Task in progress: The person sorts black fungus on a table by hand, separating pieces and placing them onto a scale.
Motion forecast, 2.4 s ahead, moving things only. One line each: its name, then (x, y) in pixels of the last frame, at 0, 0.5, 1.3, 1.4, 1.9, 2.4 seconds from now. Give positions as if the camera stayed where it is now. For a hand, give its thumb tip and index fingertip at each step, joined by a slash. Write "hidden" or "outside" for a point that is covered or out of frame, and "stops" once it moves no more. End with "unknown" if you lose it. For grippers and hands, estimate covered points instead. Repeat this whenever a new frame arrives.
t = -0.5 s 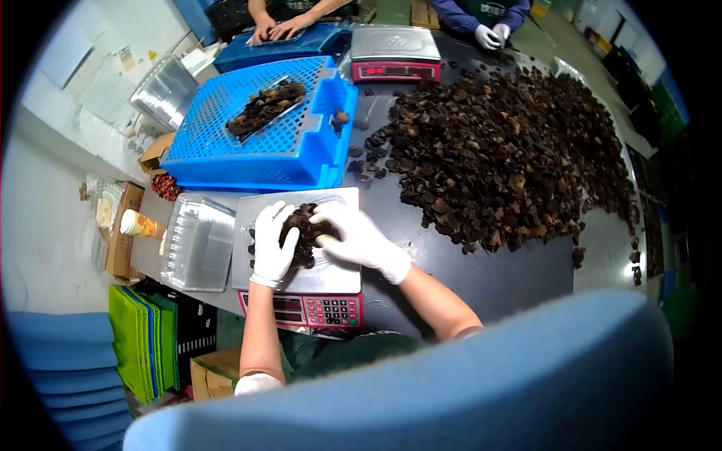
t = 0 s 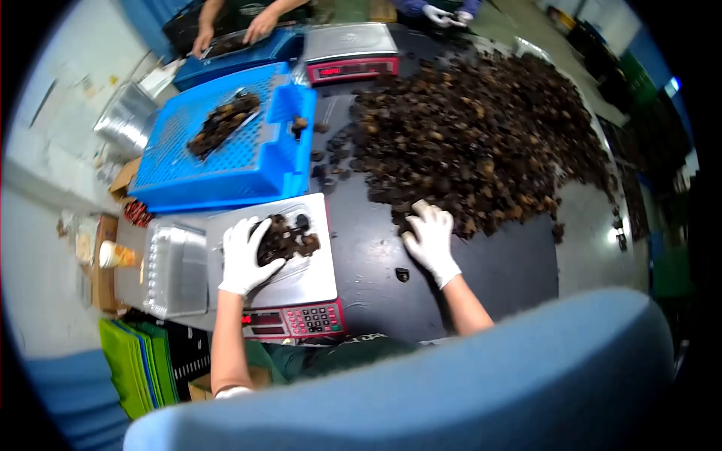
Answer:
large round black fungus piece: hidden (393, 273) (379, 291) (347, 282) (273, 241) (273, 241)
small handful of black fungus pieces: hidden (432, 254) (408, 244) (384, 241) (289, 236) hidden
small oval black fungus piece: (402, 274) (402, 274) (402, 274) (402, 274) (402, 274) (381, 312)
left hand: (281, 264)/(266, 222) (339, 294)/(334, 256) (377, 296)/(377, 267) (341, 288)/(342, 258) (265, 269)/(245, 228) (229, 283)/(196, 254)
right hand: (409, 237)/(409, 220) (445, 253)/(447, 244) (408, 236)/(405, 226) (386, 233)/(380, 223) (306, 242)/(288, 224) (386, 315)/(380, 305)

